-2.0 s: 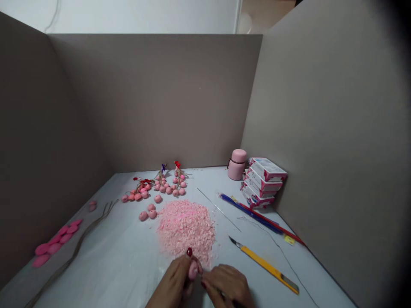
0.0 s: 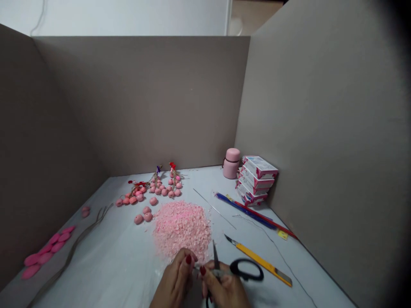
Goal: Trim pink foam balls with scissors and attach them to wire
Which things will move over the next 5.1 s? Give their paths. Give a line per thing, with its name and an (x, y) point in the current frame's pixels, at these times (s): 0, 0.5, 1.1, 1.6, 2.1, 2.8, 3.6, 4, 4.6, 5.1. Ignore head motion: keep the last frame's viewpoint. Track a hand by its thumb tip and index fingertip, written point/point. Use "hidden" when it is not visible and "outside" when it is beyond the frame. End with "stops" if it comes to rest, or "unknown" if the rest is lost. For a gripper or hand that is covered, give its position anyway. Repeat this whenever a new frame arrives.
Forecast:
black-handled scissors: (218, 273) (219, 267) (217, 268) (220, 282) (220, 278) (220, 278) (220, 278) (218, 287) (224, 277) (222, 279)
left hand: (190, 255)/(195, 272) (193, 258)/(199, 264) (195, 260)/(199, 264) (192, 258)/(200, 255) (191, 254)/(197, 266) (192, 255)/(190, 275) (192, 255)/(197, 271) (189, 254)/(194, 279) (187, 251)/(196, 262) (188, 252)/(199, 263)
right hand: (203, 264)/(199, 282) (204, 258)/(197, 281) (204, 260)/(198, 281) (205, 269)/(199, 280) (204, 264)/(201, 280) (200, 277)/(202, 294) (203, 269)/(200, 282) (200, 275)/(199, 293) (206, 267)/(204, 285) (204, 270)/(203, 289)

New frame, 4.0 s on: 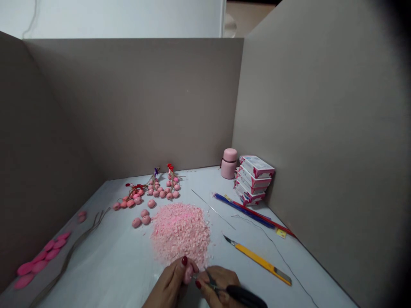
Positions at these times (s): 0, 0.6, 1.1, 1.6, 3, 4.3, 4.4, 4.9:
black-handled scissors: (217, 288) (224, 278) (221, 281) hidden (223, 273) (219, 276) (219, 277) (219, 271)
pink foam ball: (188, 272) (188, 268) (189, 269) (191, 270) (192, 262) (188, 275) (189, 270) (191, 271)
left hand: (188, 256)/(193, 282) (185, 253)/(195, 264) (187, 254)/(198, 265) (190, 258)/(199, 273) (192, 266)/(196, 252) (189, 254)/(199, 275) (186, 252)/(198, 267) (191, 261)/(196, 265)
right hand: (199, 277)/(199, 296) (205, 269)/(203, 287) (203, 272)/(203, 292) unknown

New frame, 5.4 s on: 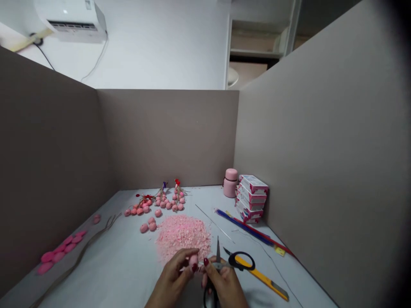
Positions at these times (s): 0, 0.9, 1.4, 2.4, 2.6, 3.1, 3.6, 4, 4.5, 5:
black-handled scissors: (219, 266) (212, 256) (210, 268) (212, 263) (211, 266) (214, 261) (218, 257) (216, 260) (219, 258) (216, 259)
pink foam ball: (193, 261) (187, 256) (185, 262) (176, 268) (175, 270) (168, 269) (177, 267) (175, 256) (176, 271) (178, 271)
left hand: (196, 264)/(199, 252) (188, 259)/(192, 253) (183, 262)/(188, 254) (181, 253)/(181, 271) (186, 262)/(188, 269) (184, 259)/(175, 278) (184, 270)/(182, 267) (177, 256)/(180, 257) (183, 276)/(185, 282) (182, 264)/(187, 260)
right hand: (204, 257)/(202, 268) (197, 251)/(195, 270) (197, 261)/(197, 282) (199, 258)/(200, 278) (197, 260)/(197, 277) (200, 254)/(199, 274) (203, 248)/(205, 272) (201, 252)/(203, 260) (204, 252)/(206, 257) (201, 252)/(203, 261)

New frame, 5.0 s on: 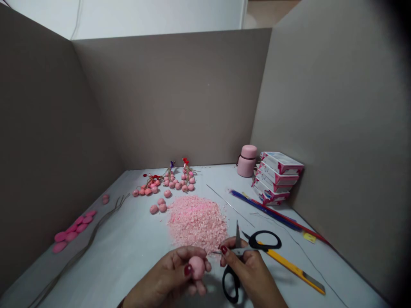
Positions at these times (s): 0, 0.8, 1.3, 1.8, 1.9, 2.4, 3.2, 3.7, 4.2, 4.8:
black-handled scissors: (240, 252) (241, 271) (240, 274) (239, 277) (235, 275) (235, 277) (235, 279) (236, 262) (234, 286) (234, 266)
pink foam ball: (196, 267) (197, 257) (202, 258) (204, 260) (203, 260) (202, 269) (203, 266) (206, 260) (201, 271) (205, 263)
left hand: (200, 261)/(205, 252) (199, 247)/(198, 251) (200, 251)/(204, 247) (203, 255)/(206, 251) (204, 256)/(206, 253) (203, 251)/(202, 273) (205, 256)/(210, 272) (206, 266)/(209, 253) (202, 249)/(206, 278) (205, 257)/(209, 258)
right hand: (221, 244)/(222, 251) (222, 262)/(222, 259) unknown

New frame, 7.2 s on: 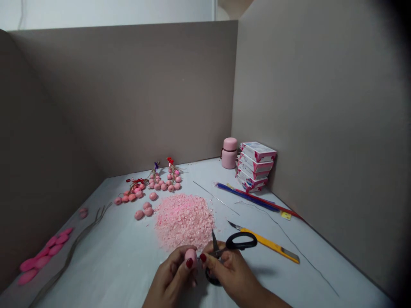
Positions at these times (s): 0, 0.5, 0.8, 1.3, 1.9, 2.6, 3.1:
black-handled scissors: (218, 253) (215, 258) (218, 252) (215, 261) (217, 257) (218, 253) (218, 251)
pink foam ball: (191, 258) (188, 264) (190, 257) (188, 268) (191, 261) (190, 257) (191, 256)
left hand: (193, 257)/(198, 261) (186, 249)/(194, 273) (192, 263)/(194, 251) (184, 247)/(197, 258) (191, 252)/(194, 273) (192, 259)/(195, 250) (193, 259)/(192, 246)
right hand: (200, 253)/(204, 266) (200, 259)/(203, 275) (200, 252)/(203, 263) (199, 262)/(200, 279) (200, 257)/(200, 273) (200, 254)/(201, 268) (200, 251)/(201, 266)

